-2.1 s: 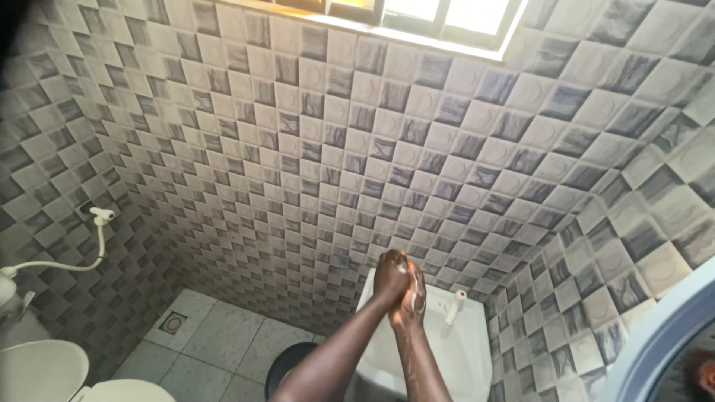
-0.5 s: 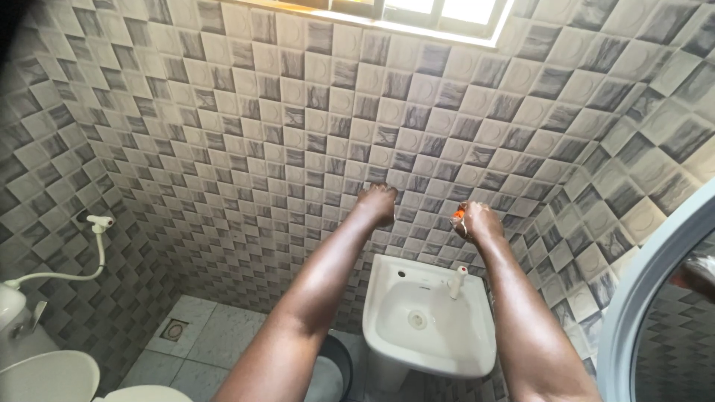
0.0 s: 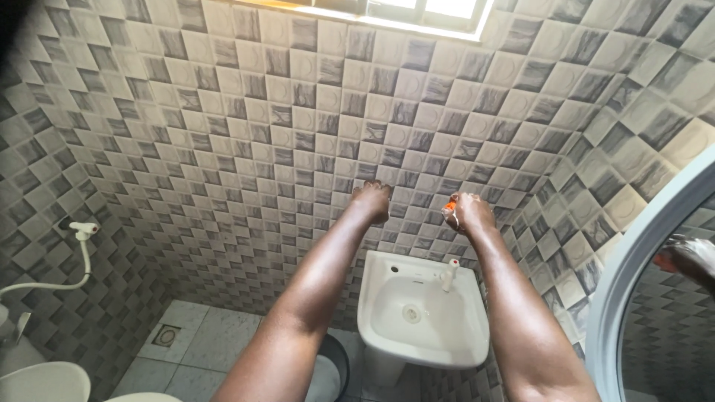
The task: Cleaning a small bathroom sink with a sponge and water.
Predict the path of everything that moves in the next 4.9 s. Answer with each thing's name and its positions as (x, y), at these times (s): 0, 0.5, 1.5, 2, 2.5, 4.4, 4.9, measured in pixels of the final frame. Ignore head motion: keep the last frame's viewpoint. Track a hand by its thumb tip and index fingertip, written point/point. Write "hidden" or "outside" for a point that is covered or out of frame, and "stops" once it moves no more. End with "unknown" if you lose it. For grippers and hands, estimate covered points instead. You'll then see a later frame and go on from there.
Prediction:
orange net sponge: (451, 207) (437, 187) (429, 181) (436, 188) (440, 192) (456, 171) (452, 173)
left hand: (377, 208)/(385, 193) (439, 215)/(437, 205) (436, 193)/(426, 179) (438, 197)/(431, 184) (408, 196)/(413, 188) (372, 168)/(389, 145) (369, 181)/(384, 153)
right hand: (447, 210)/(453, 200) (436, 178)/(443, 177) (439, 172)/(425, 172) (436, 176)/(431, 171) (426, 198)/(442, 185) (447, 176)/(460, 165) (449, 181)/(455, 170)

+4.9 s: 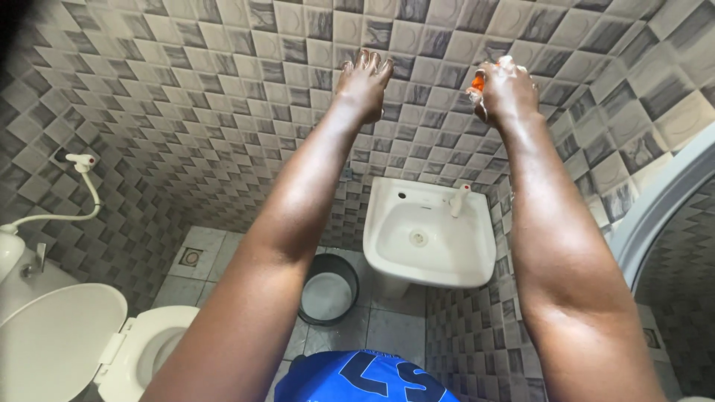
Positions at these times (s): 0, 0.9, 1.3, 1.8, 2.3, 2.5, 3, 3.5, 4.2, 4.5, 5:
orange net sponge: (478, 83) (487, 81) (474, 37) (463, 32) (457, 25) (458, 25) (459, 30) (462, 74) (399, 219) (419, 186) (416, 186)
left hand: (370, 98)/(389, 58) (382, 99)/(390, 88) (455, 25)/(470, 48) (464, 19)/(468, 18) (464, 8)/(464, 22) (453, 19)/(462, 28) (461, 30)/(457, 28) (450, 76)/(458, 84) (377, 210)/(370, 200) (375, 209)/(365, 202) (372, 208)/(363, 203)
right hand: (473, 93)/(482, 78) (488, 93)/(484, 74) (464, 38)/(479, 21) (485, 14)/(459, 10) (486, 10)/(477, 28) (470, 44)/(466, 29) (482, 34)/(464, 19) (466, 80)/(462, 76) (401, 211)/(404, 207) (407, 200)/(420, 184) (405, 198)/(417, 186)

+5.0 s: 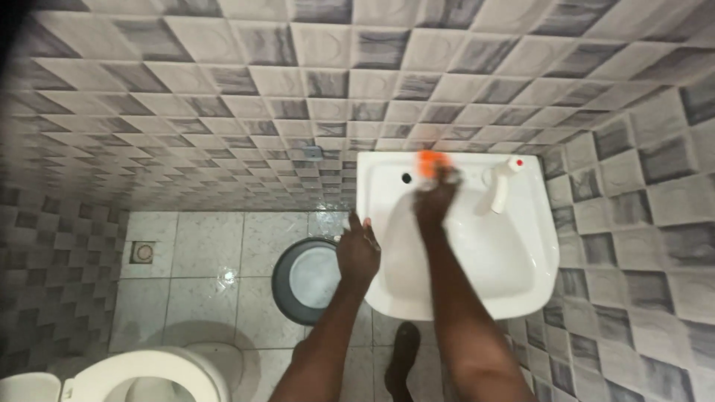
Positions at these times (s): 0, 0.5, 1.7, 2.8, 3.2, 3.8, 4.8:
orange net sponge: (432, 164) (370, 259) (361, 272) (426, 232) (454, 272) (451, 280) (523, 237)
left hand: (368, 224)/(352, 212) (348, 222)/(365, 221) (353, 239)/(354, 223) (383, 254)/(382, 220) (385, 253)/(384, 221) (388, 251)/(386, 219) (390, 247)/(388, 217)
right hand: (415, 186)/(433, 165) (373, 271)/(372, 246) (354, 293)/(356, 263) (412, 257)/(422, 228) (447, 290)/(446, 268) (444, 292)/(451, 281) (518, 239)/(535, 221)

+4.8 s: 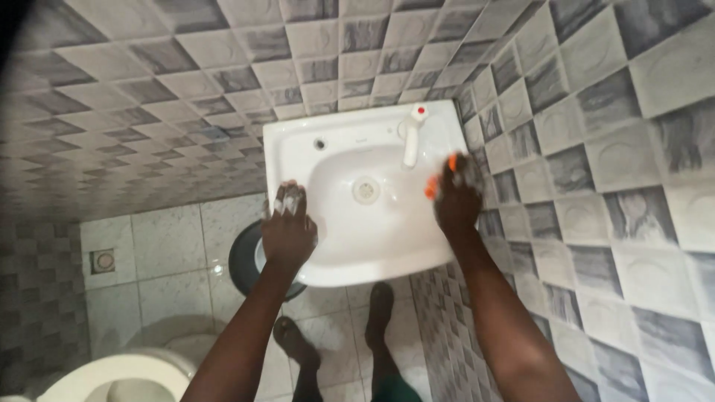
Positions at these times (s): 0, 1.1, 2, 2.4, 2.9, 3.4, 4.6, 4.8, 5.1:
orange net sponge: (444, 176) (377, 169) (295, 164) (332, 238) (357, 234) (379, 230) (332, 245) (418, 252) (459, 240)
left hand: (308, 216)/(299, 185) (309, 211)/(295, 177) (288, 191)/(279, 165) (298, 212)/(285, 182) (321, 219)/(318, 196) (328, 219)/(324, 209) (375, 248)/(385, 255) (379, 277)/(395, 257) (381, 285)/(388, 246)
right hand: (440, 180)/(451, 157) (368, 182)/(375, 163) (296, 184)/(294, 167) (342, 234)/(350, 232) (326, 219)/(324, 196) (370, 236)/(374, 218) (345, 251)/(352, 236) (403, 241)/(411, 226) (450, 247)/(455, 234)

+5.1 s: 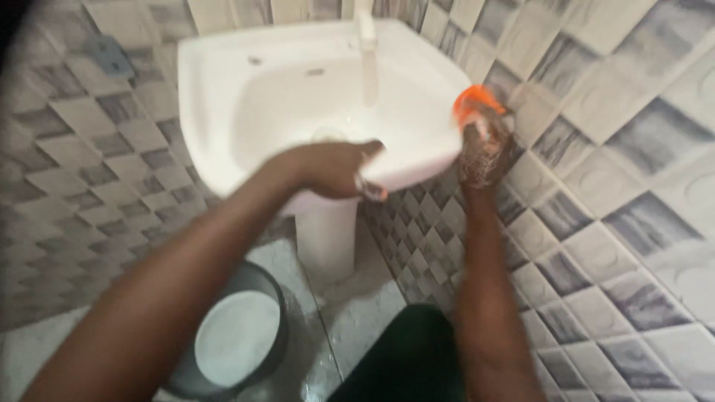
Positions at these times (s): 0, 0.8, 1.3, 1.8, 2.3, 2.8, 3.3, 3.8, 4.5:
orange net sponge: (477, 106) (429, 87) (370, 109) (266, 147) (204, 86) (258, 183) (326, 198) (435, 165) (497, 137)
left hand: (387, 194)/(379, 147) (345, 227)/(311, 194) (343, 199)/(316, 177) (286, 160)/(259, 125) (211, 86)/(190, 61) (279, 171)/(260, 153) (345, 188)/(320, 189) (344, 145)/(347, 158) (350, 164)/(309, 161)
right hand: (469, 119)/(467, 108) (428, 121)/(411, 82) (395, 148)/(393, 124) (266, 120)/(267, 131) (276, 62)/(277, 48) (278, 95)/(283, 92) (322, 116)/(332, 132) (401, 164)/(439, 131) (435, 151)/(447, 128)

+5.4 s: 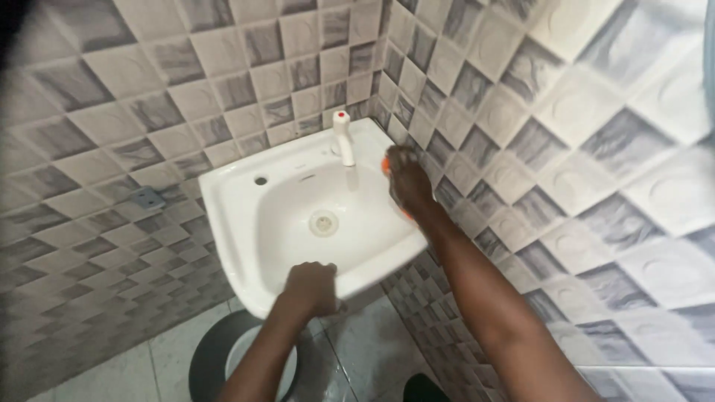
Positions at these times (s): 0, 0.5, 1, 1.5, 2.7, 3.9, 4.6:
orange net sponge: (390, 172) (309, 248) (360, 192) (329, 183) (218, 182) (318, 246) (320, 228)
left hand: (343, 312)/(327, 280) (298, 305)/(284, 290) (258, 244)/(228, 206) (262, 223)/(224, 188) (234, 222)/(216, 186) (261, 227)/(225, 200) (260, 225)/(228, 186)
right hand: (392, 173)/(390, 154) (317, 270)/(312, 263) (362, 194)/(365, 189) (331, 186)/(332, 182) (238, 193)/(234, 167) (321, 241)/(321, 239) (312, 207)/(311, 220)

